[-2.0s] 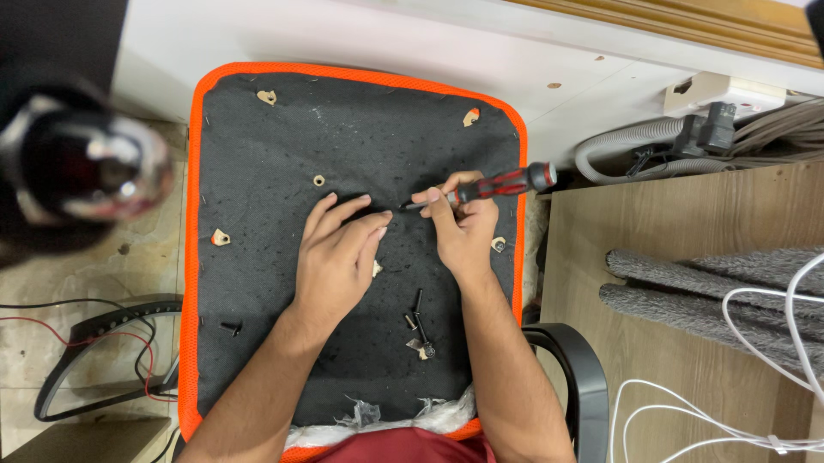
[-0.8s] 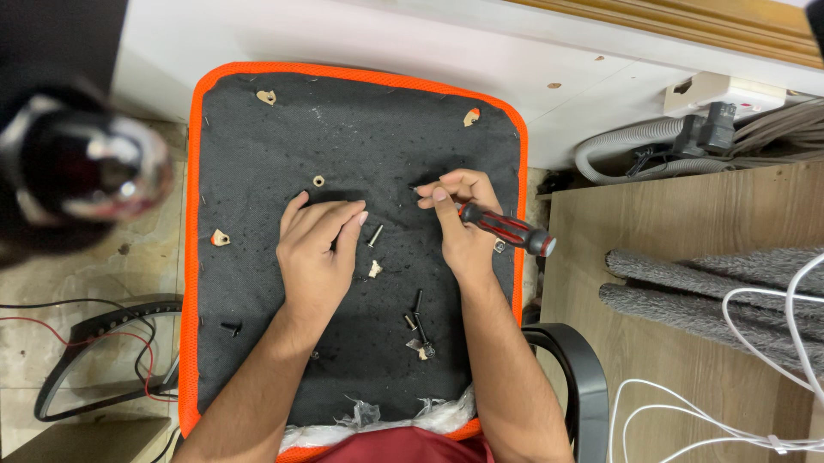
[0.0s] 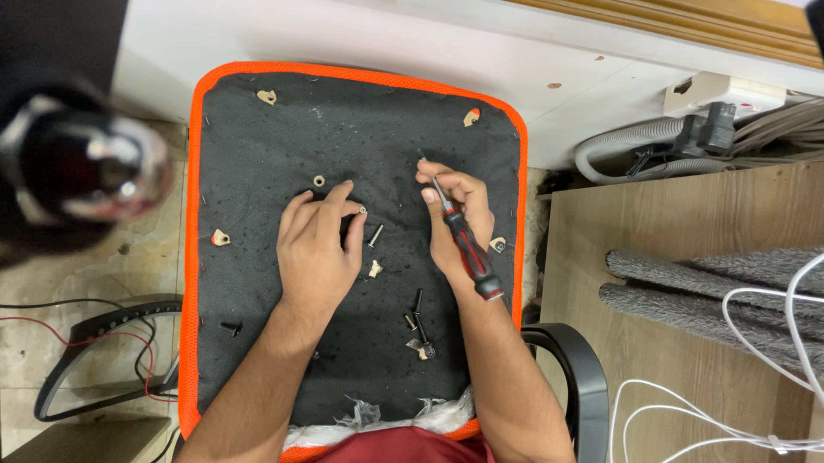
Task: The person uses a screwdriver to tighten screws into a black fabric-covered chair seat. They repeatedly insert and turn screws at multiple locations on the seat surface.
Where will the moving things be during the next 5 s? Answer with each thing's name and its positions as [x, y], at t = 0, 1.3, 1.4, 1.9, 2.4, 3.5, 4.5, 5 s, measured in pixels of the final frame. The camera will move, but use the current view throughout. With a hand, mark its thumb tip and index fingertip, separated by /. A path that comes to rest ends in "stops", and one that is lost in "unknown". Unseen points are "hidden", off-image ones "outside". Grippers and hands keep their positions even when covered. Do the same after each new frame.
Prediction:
red and black screwdriver: [461, 231] [355, 191] [363, 192] [370, 188] [449, 199] [387, 226] [393, 208] [385, 209]
left hand: [361, 212]/[349, 186] [360, 213]/[345, 217] [362, 212]/[345, 217] [362, 214]/[349, 214] [363, 213]/[361, 203] stops
right hand: [425, 190]/[439, 179] [372, 223]/[374, 180] [377, 222]/[380, 179] [386, 217]/[385, 182] [403, 212]/[426, 182] [360, 217]/[365, 206] [364, 213]/[365, 201] [366, 213]/[359, 202]

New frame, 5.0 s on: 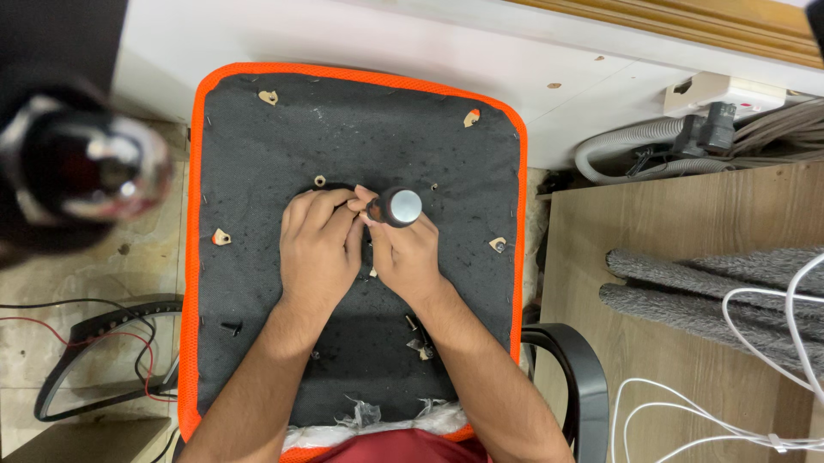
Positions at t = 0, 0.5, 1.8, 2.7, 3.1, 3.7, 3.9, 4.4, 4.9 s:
red and black screwdriver: [385, 208] [407, 202] [423, 226] [425, 222] [426, 190] [355, 192] [360, 188] stops
right hand: [366, 212]/[359, 201] [367, 208]/[369, 190] [374, 212]/[365, 192] [373, 212]/[366, 195] [397, 217]/[383, 217] [378, 221]/[381, 225] stops

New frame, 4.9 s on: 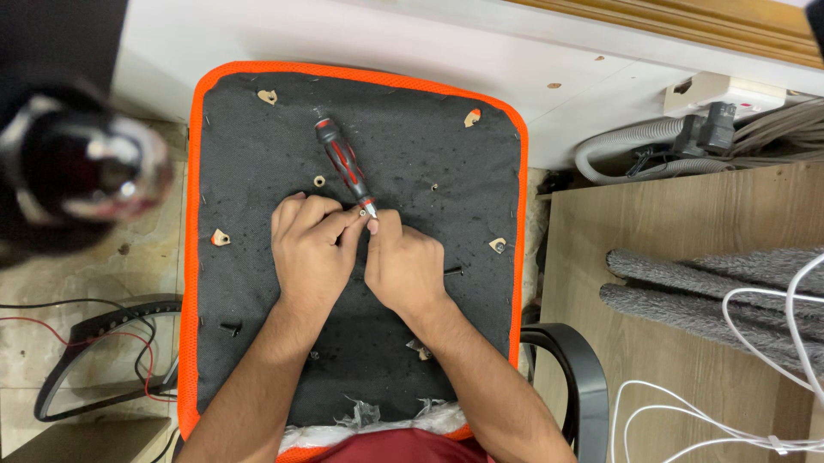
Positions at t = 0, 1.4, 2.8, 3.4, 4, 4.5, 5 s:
red and black screwdriver: [357, 186] [392, 225] [377, 237] [397, 237] [395, 234] [386, 219] [394, 228]
right hand: [374, 224]/[378, 228] [371, 218]/[364, 209] [358, 220]/[363, 211] [359, 221]/[367, 211] [364, 220]/[365, 207] [368, 216]/[367, 208] [361, 219]/[369, 206]

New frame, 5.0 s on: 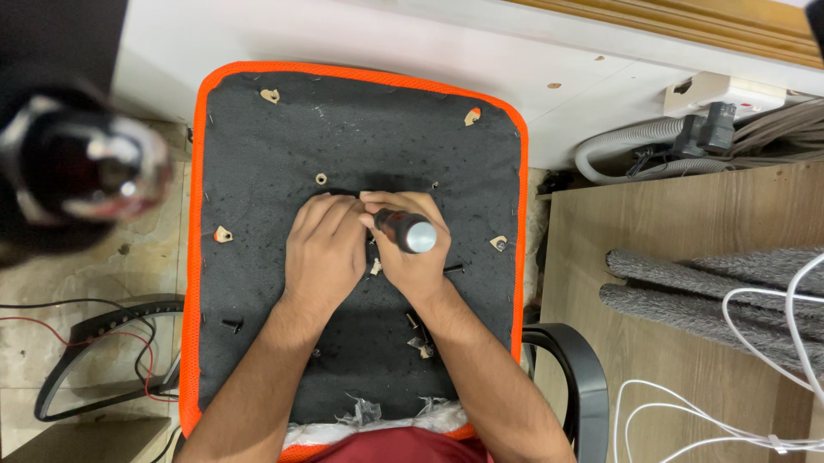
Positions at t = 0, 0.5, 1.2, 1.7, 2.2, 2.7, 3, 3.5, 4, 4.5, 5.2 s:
red and black screwdriver: [395, 225] [396, 219] [415, 214] [414, 216] [407, 221] [399, 231] [412, 233] [408, 230] [401, 227] [401, 222] [417, 227]
left hand: [363, 215]/[365, 208] [366, 215]/[368, 207] [371, 213]/[374, 202] [372, 212]/[375, 201] [369, 212]/[372, 201] [366, 212]/[367, 187] [368, 212]/[366, 186] [369, 211]/[367, 187] [370, 211]/[367, 193] [370, 211]/[369, 190] [366, 210]/[368, 202]
right hand: [362, 216]/[370, 203] [371, 212]/[374, 203] [376, 211]/[379, 201] [379, 211]/[384, 202] [374, 212]/[379, 203] [365, 219]/[374, 204] [375, 218]/[376, 205] stops

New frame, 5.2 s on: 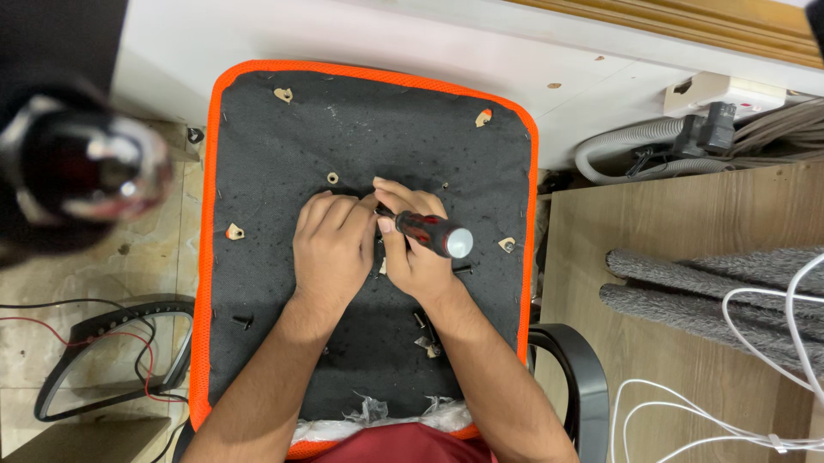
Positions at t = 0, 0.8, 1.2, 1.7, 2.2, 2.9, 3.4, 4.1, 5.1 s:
red and black screwdriver: [420, 228] [422, 219] [420, 221] [408, 224] [397, 233] [411, 227] [414, 214] [410, 215] [423, 222]

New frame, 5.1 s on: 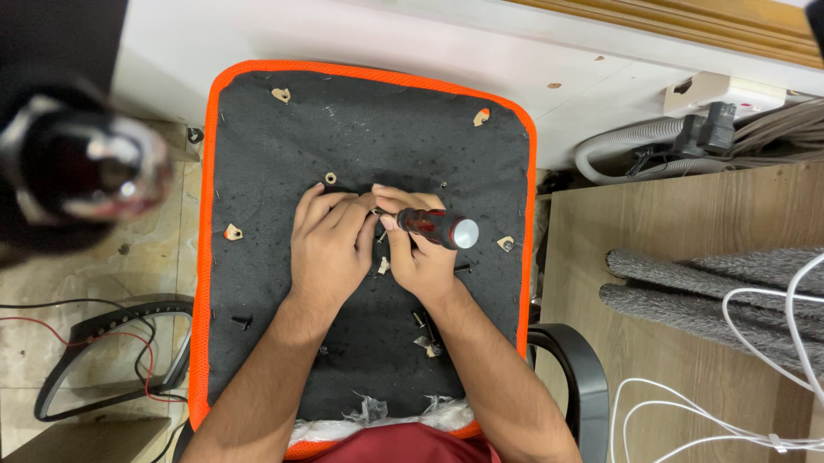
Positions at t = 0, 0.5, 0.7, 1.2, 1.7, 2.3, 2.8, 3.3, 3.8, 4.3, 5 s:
red and black screwdriver: [422, 223] [417, 221] [427, 207] [427, 207] [416, 219] [424, 204] [424, 206] [432, 206] [434, 182] [362, 180] [363, 179]
right hand: [383, 216]/[380, 202] [381, 213]/[380, 198] [384, 208]/[385, 194] [392, 211]/[387, 197] [377, 213]/[388, 197] [388, 207]/[388, 198] [385, 209]/[383, 197] [394, 208]/[389, 196] [416, 214]/[410, 212] [379, 211]/[382, 211] [379, 211]/[383, 210]

